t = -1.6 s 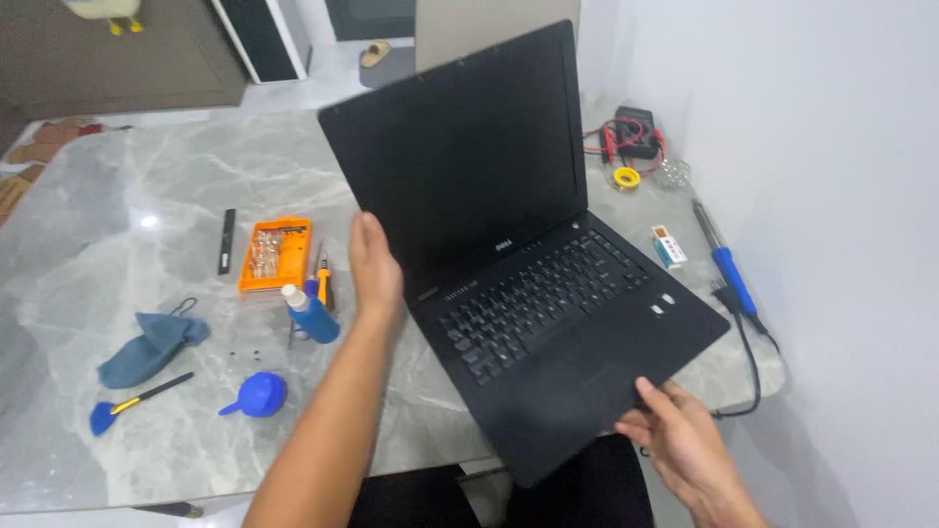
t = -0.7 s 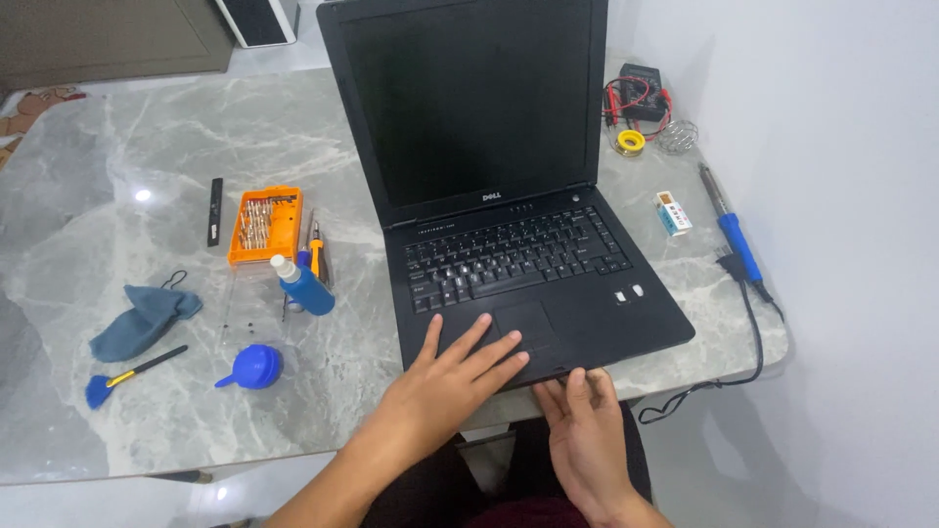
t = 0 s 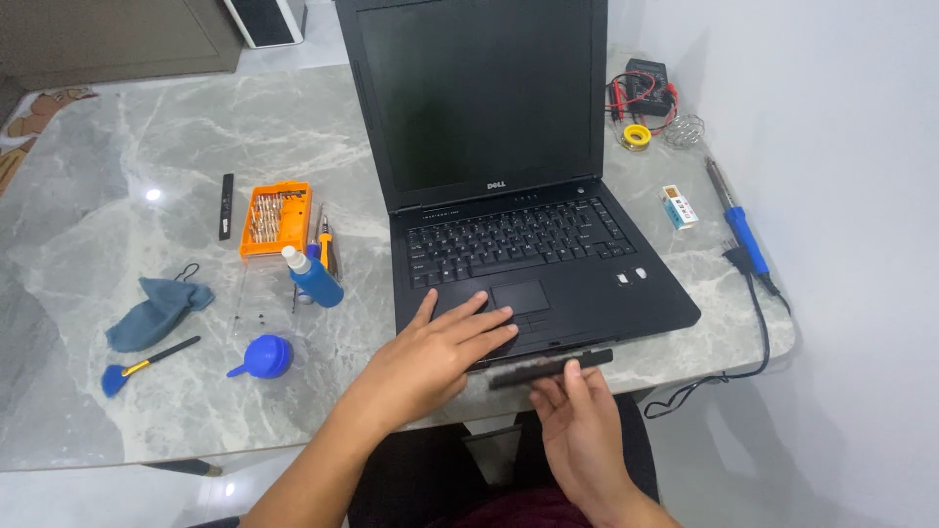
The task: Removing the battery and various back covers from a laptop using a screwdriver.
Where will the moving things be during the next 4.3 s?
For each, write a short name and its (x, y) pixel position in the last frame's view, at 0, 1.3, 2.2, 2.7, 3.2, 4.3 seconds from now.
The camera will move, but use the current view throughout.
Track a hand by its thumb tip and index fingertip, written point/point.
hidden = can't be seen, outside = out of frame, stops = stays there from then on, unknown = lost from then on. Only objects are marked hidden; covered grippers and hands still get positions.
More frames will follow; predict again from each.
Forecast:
black Dell laptop: (506, 205) (504, 194) (462, 150) (462, 150) (462, 150) (506, 196)
long black plastic cover strip: (550, 368) (477, 241) (241, 153) (239, 189) (234, 183) (234, 183)
left hand: (449, 367)/(511, 328) (452, 366)/(486, 353) unknown
right hand: (577, 362)/(568, 383) (496, 215)/(503, 200) (234, 129)/(244, 113) (224, 164)/(235, 139) (252, 152)/(246, 137) (644, 328)/(652, 313)

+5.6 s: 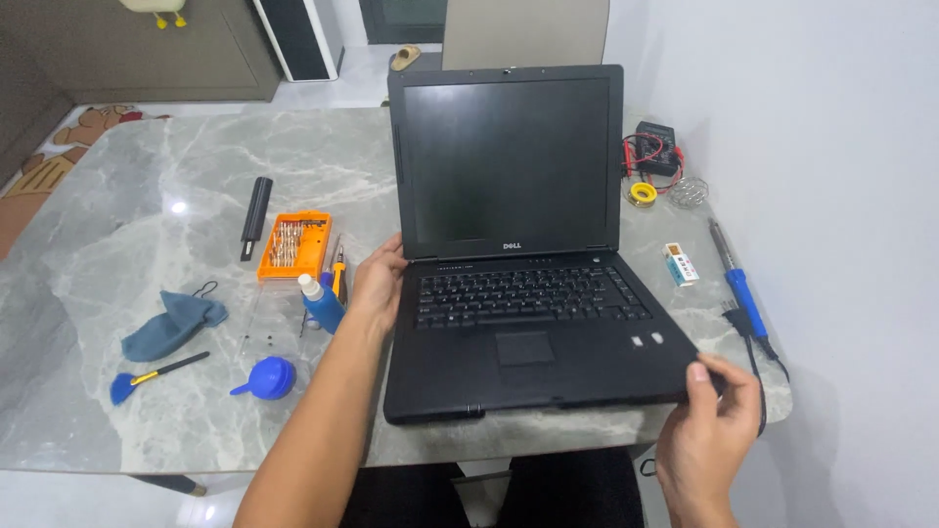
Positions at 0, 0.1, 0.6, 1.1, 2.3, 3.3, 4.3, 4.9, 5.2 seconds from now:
black Dell laptop: (525, 264) (521, 259) (517, 246) (521, 259) (531, 270) (598, 307) (597, 343) (604, 354) (590, 351)
left hand: (407, 265)/(412, 231) (403, 270)/(405, 234) (404, 269)/(395, 230) (411, 285)/(400, 238) (324, 224)/(374, 207) (466, 361)/(475, 294) (548, 474)/(579, 422) (508, 370)/(507, 313) (492, 338)/(477, 303)
right hand: (697, 370)/(707, 362) (706, 353)/(707, 346) (719, 300)/(717, 285) (711, 326)/(721, 321) (730, 292)/(737, 284) (689, 329)/(708, 298) (733, 318)/(712, 311) (710, 313)/(713, 301) (697, 316)/(709, 296)

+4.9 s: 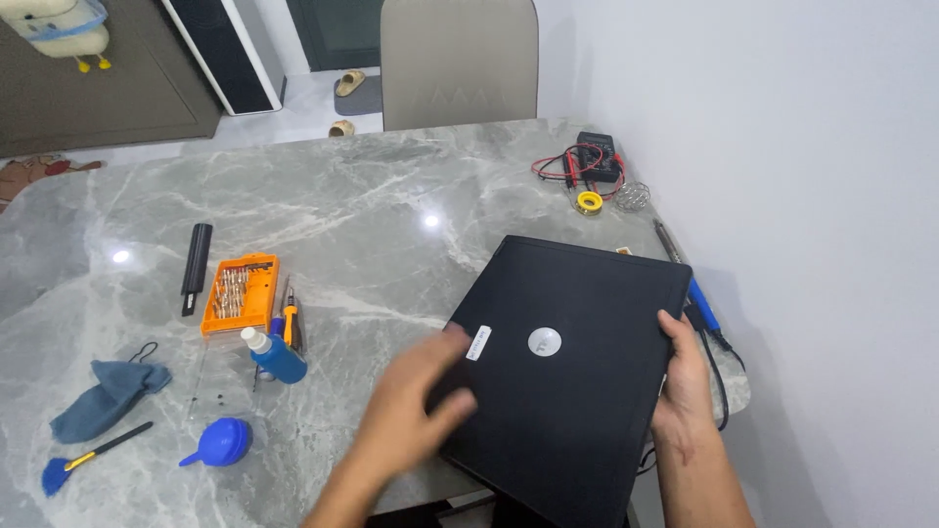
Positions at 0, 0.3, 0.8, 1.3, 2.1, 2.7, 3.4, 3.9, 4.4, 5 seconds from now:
black Dell laptop: (565, 367) (551, 365) (534, 370) (501, 357) (525, 299) (465, 359) (569, 362) (523, 381) (489, 374) (473, 373)
left hand: (470, 397)/(464, 338) (452, 365)/(436, 329) (427, 347)/(446, 336) (279, 500)/(347, 375) (567, 491)/(506, 369) (243, 504)/(321, 368) outside (399, 457)/(404, 410) (352, 388)/(388, 353) (345, 393)/(374, 348)
right hand: (660, 313)/(662, 301) (648, 318)/(658, 297) (633, 292)/(631, 253) (612, 273)/(592, 264) (511, 280)/(480, 267) (562, 263)/(549, 285) (598, 230)/(546, 207) (555, 353)/(524, 305) (614, 458)/(573, 352) (601, 378)/(578, 333)

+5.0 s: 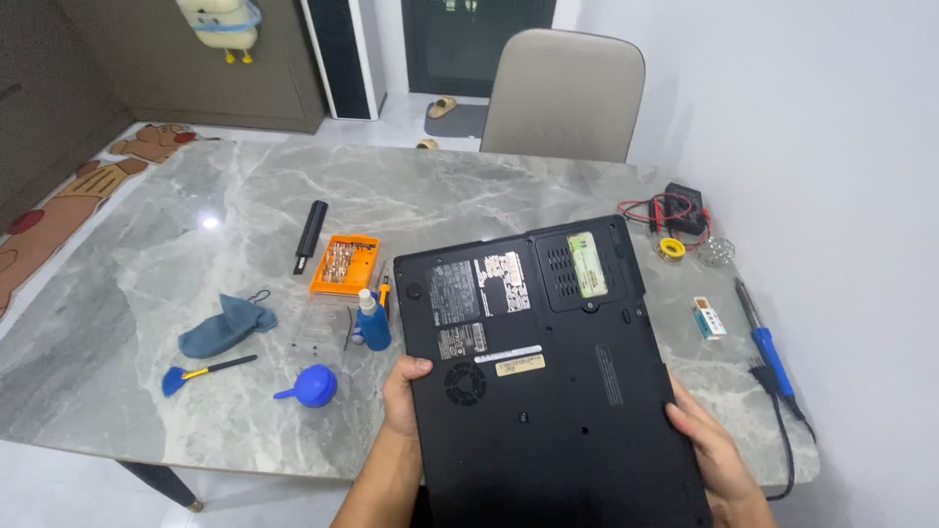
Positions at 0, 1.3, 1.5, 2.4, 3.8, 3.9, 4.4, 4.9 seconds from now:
black Dell laptop: (543, 374) (541, 375) (548, 380) (593, 336) (560, 320) (563, 319) (568, 327) (571, 326)
left hand: (426, 364)/(455, 332) (426, 365)/(454, 312) (433, 371)/(463, 318) (512, 399)/(489, 359) (482, 301)/(461, 287) (488, 302)/(462, 284) (480, 324)/(457, 283) (489, 337)/(461, 283)
right hand: (668, 405)/(648, 362) (655, 429)/(639, 369) (648, 425)/(642, 371) (657, 390)/(655, 366) (660, 349)/(670, 355) (661, 346)/(677, 354) (668, 357)/(688, 364) (669, 360)/(689, 366)

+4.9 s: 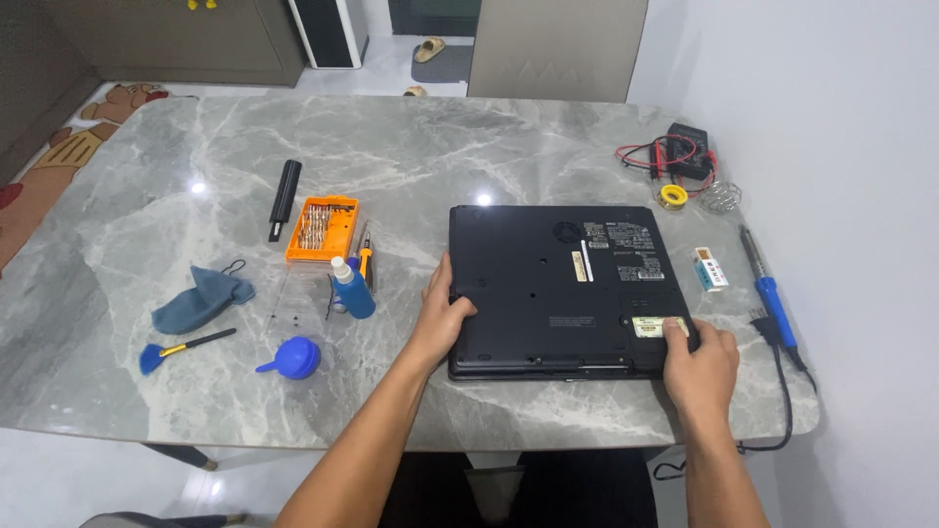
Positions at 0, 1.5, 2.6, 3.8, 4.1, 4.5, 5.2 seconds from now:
left hand: (478, 307)/(447, 249) (464, 338)/(439, 294) (477, 319)/(439, 265) (472, 324)/(445, 272) stops
right hand: (670, 322)/(691, 326) (495, 303)/(490, 292) (483, 320)/(481, 287) (488, 325)/(481, 286) (490, 330)/(481, 286) (493, 319)/(488, 284) (491, 307)/(482, 287)

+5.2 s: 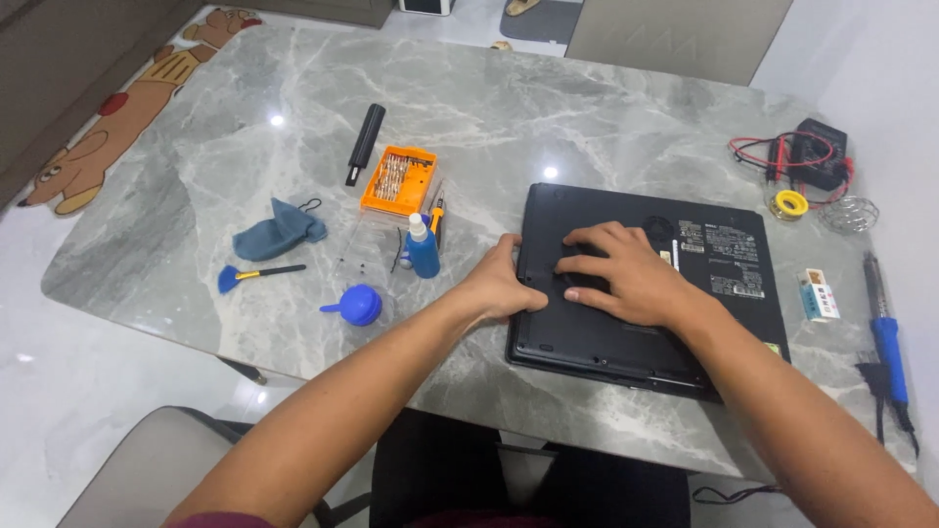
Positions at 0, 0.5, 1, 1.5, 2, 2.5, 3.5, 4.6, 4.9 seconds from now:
black laptop battery: hidden hidden hidden (519, 310) (519, 311) (518, 311) (512, 311) (494, 310) (499, 312)
left hand: (545, 309)/(521, 247) (542, 312)/(520, 248) (537, 310)/(521, 246) (526, 310)/(517, 239) (503, 354)/(525, 260) (498, 352)/(518, 261) (492, 350)/(505, 259) (479, 351)/(496, 260) (495, 355)/(520, 269)

